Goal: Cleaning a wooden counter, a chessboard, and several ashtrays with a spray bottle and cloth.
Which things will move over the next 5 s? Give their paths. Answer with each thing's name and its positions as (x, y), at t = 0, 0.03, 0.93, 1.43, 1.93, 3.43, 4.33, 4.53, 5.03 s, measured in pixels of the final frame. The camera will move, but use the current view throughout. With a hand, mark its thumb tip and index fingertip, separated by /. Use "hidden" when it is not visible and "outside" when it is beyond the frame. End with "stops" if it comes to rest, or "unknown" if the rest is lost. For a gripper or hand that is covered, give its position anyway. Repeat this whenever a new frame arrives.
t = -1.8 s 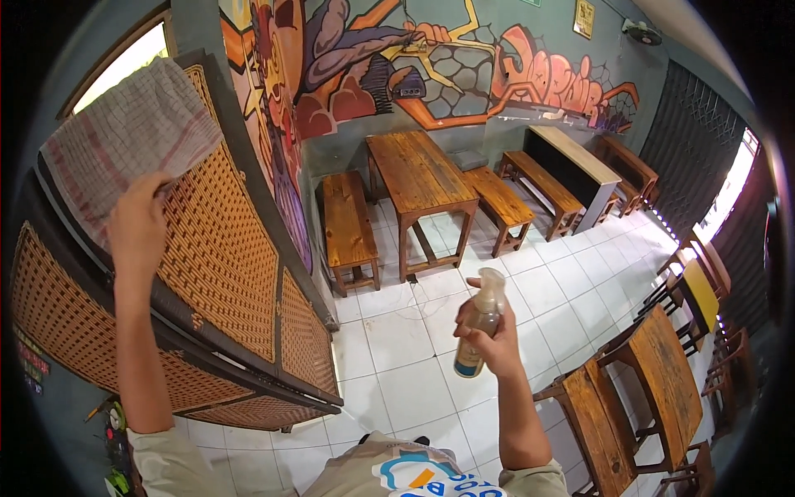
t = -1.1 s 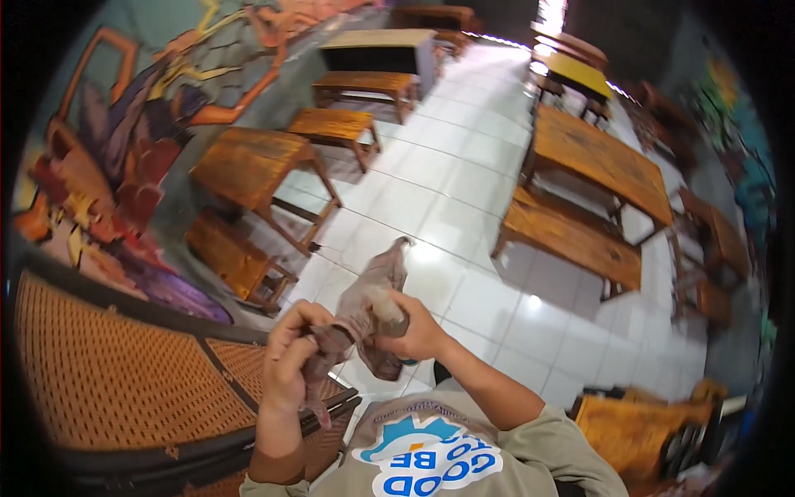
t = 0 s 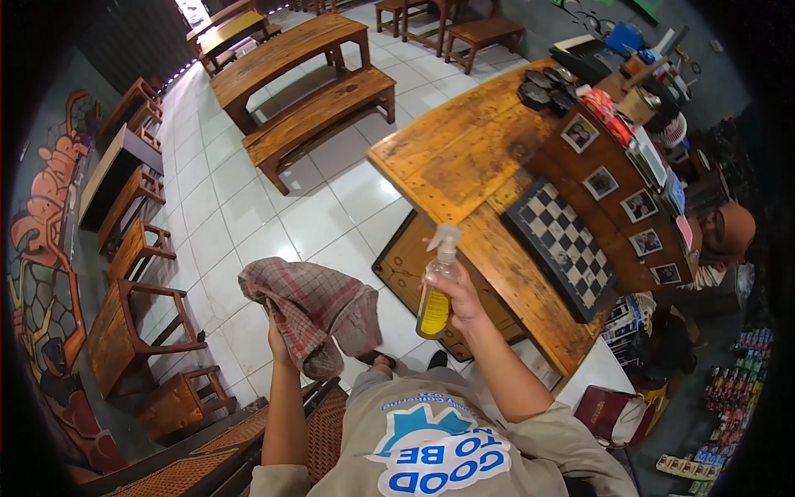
grey checked cloth with red stripes: (313, 308) (317, 309) (450, 158) (470, 116) (429, 130) (464, 149) (432, 144) (452, 150) (423, 153)
spray bottle with yellow label: (437, 286) (447, 287) (512, 198) (523, 196) (530, 193) (538, 203) (528, 210) (532, 215) (497, 246)
left hand: (266, 304)/(285, 290) (271, 305)/(290, 289) (420, 163)/(422, 147) (462, 128)/(465, 109) (447, 139)/(438, 115) (466, 207)/(486, 191) (456, 150)/(459, 123) (493, 194)/(497, 165) (437, 145)/(438, 116)
right hand: (425, 276)/(425, 248) (435, 278)/(436, 248) (509, 174)/(505, 168) (529, 176)/(525, 170) (535, 173)/(530, 171) (542, 185)/(539, 180) (535, 188)/(531, 189) (541, 194)/(535, 192) (494, 229)/(494, 227)

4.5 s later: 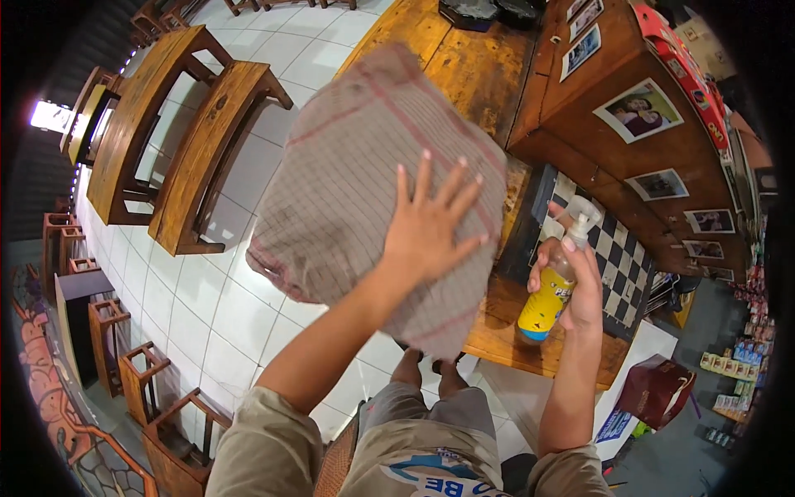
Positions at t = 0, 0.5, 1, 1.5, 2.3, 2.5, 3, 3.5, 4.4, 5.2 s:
grey checked cloth with red stripes: (379, 199) (327, 215) (371, 255) (411, 271) (507, 325) (543, 343) (498, 320) (576, 345) (420, 302) (567, 290)
spray bottle with yellow label: (555, 276) (507, 335) (559, 360) (574, 380) (611, 401) (622, 407) (608, 396) (670, 359) (625, 353) (638, 350)
left hand: (473, 226)/(463, 170) (350, 172)/(330, 122) (434, 262)/(407, 216) (458, 300)/(456, 262) (546, 362)/(564, 331) (596, 382)/(618, 358) (510, 356)/(547, 341) (629, 349)/(638, 321) (424, 301)/(416, 267) (583, 286)/(589, 230)
right hand: (567, 240)/(547, 215) (497, 313)/(493, 292) (553, 344)/(549, 328) (572, 365)/(568, 355) (623, 383)/(619, 365) (641, 392)/(639, 368) (616, 380)/(614, 368) (687, 336)/(680, 320) (632, 331)/(624, 314) (657, 324)/(653, 310)

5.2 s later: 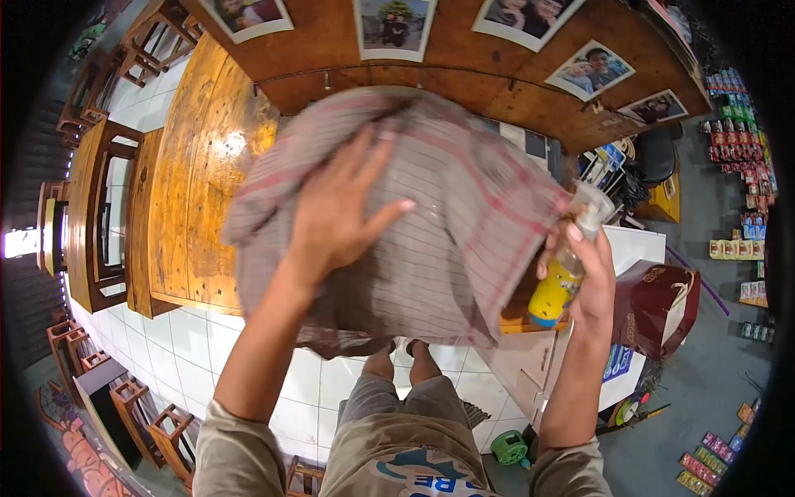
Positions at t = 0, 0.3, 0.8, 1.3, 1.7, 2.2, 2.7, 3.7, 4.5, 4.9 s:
grey checked cloth with red stripes: (397, 224) (414, 217) (348, 222) (407, 222) (369, 234) (359, 227) (410, 225) (230, 233) (195, 255) (243, 277)
spray bottle with yellow label: (563, 267) (592, 262) (531, 237) (557, 267) (537, 280) (536, 299) (563, 314) (356, 350) (363, 384) (323, 375)
left hand: (420, 210)/(400, 141) (529, 223)/(522, 163) (352, 207)/(320, 158) (442, 192)/(417, 134) (436, 269)/(447, 220) (357, 243)/(372, 186) (492, 267)/(522, 236) (215, 212)/(187, 182) (201, 291)/(191, 270) (236, 321)/(235, 307)
right hand: (576, 220)/(568, 203) (618, 221)/(604, 210) (529, 191)/(519, 185) (566, 220)/(544, 190) (540, 246)/(530, 230) (534, 267)/(527, 253) (583, 285)/(570, 256) (360, 323)/(362, 308) (370, 369)/(385, 335) (323, 366)/(330, 353)

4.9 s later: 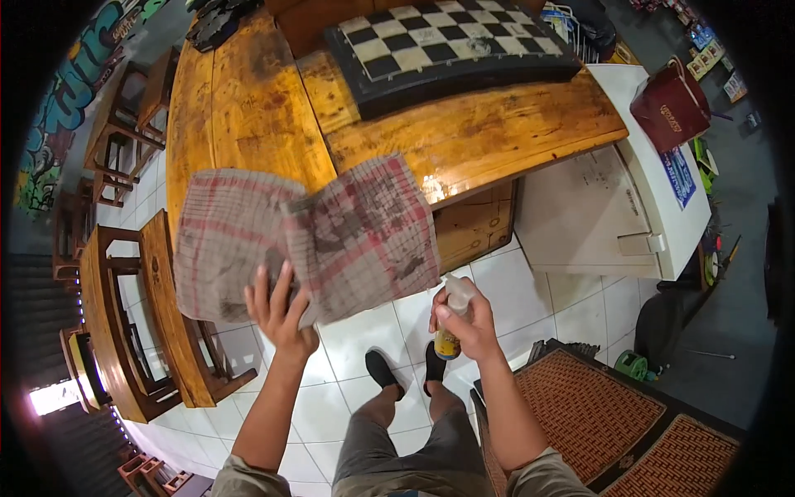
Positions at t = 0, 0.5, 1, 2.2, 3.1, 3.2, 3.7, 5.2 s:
grey checked cloth with red stripes: (304, 242) (368, 317) (341, 278) (339, 238) (311, 216) (300, 197) (342, 256) (343, 231)
spray bottle with yellow label: (451, 321) (410, 276) (380, 229) (379, 208) (337, 210) (347, 208) (356, 212) (411, 229)
left hand: (312, 304)/(306, 289) (342, 286)/(354, 282) (306, 281)/(306, 262) (353, 235)/(366, 223) (290, 209)/(283, 189) (283, 194)/(272, 177) (341, 260)/(346, 241) (355, 229)/(352, 201)
right hand: (446, 308)/(446, 290) (399, 265)/(396, 244) (368, 227)/(362, 207) (364, 199)/(361, 184) (314, 204)/(312, 194) (328, 200)/(326, 191) (339, 204)/(337, 192) (400, 219)/(398, 207)

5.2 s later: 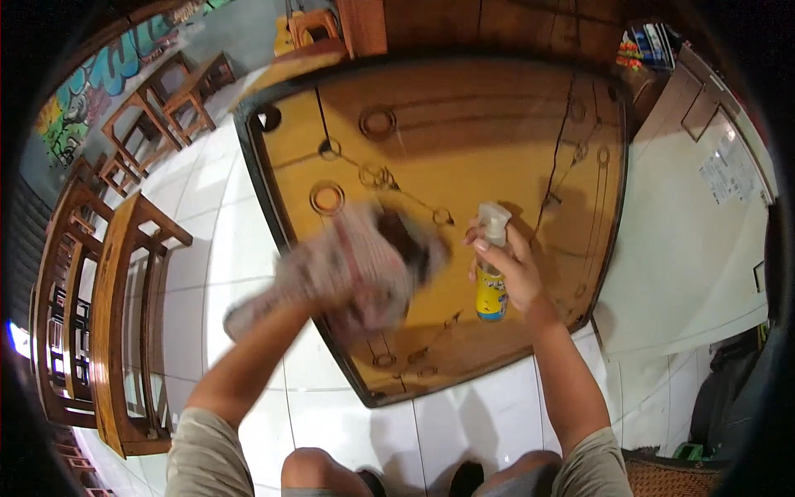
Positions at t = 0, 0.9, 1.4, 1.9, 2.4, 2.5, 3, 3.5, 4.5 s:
grey checked cloth with red stripes: (354, 271) (342, 214) (364, 226) (376, 147) (309, 198) (266, 178) (356, 321) (406, 364) hidden
spray bottle with yellow label: (491, 267) (491, 305) (481, 155) (499, 154) (464, 187) (464, 189) (471, 331) (501, 355) (516, 363)
left hand: (377, 270)/(379, 222) (371, 240)/(367, 180) (377, 250)/(392, 198) (411, 146)/(408, 95) (331, 197)/(350, 154) (301, 171)/(304, 125) (369, 344)/(389, 313) (412, 372)/(440, 360) unknown
right hand: (475, 242)/(469, 226) (481, 283)/(477, 271) (463, 109)/(449, 102) (488, 112)/(476, 103) (437, 151)/(435, 146) (441, 153)/(437, 150) (455, 316)/(451, 300) (488, 338)/(488, 327) (506, 350)/(504, 335)

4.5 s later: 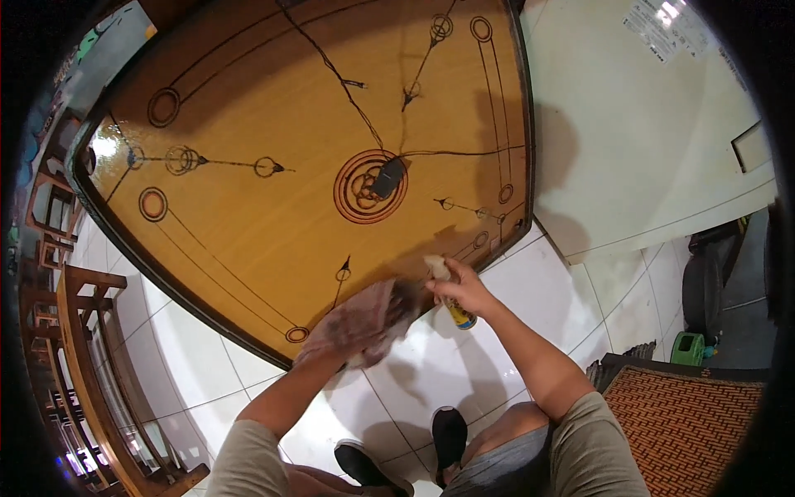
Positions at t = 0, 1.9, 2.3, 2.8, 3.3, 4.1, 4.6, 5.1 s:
grey checked cloth with red stripes: hidden (380, 313) (380, 312) (382, 312) (390, 249) (406, 243) (419, 258) (366, 242)
spray bottle with yellow label: (450, 294) (491, 257) (489, 260) (531, 249) hidden (558, 236) (556, 252) (491, 169)
right hand: (431, 284)/(429, 266) (484, 262)/(493, 252) (477, 267)/(484, 259) (518, 256)/(532, 229) unknown

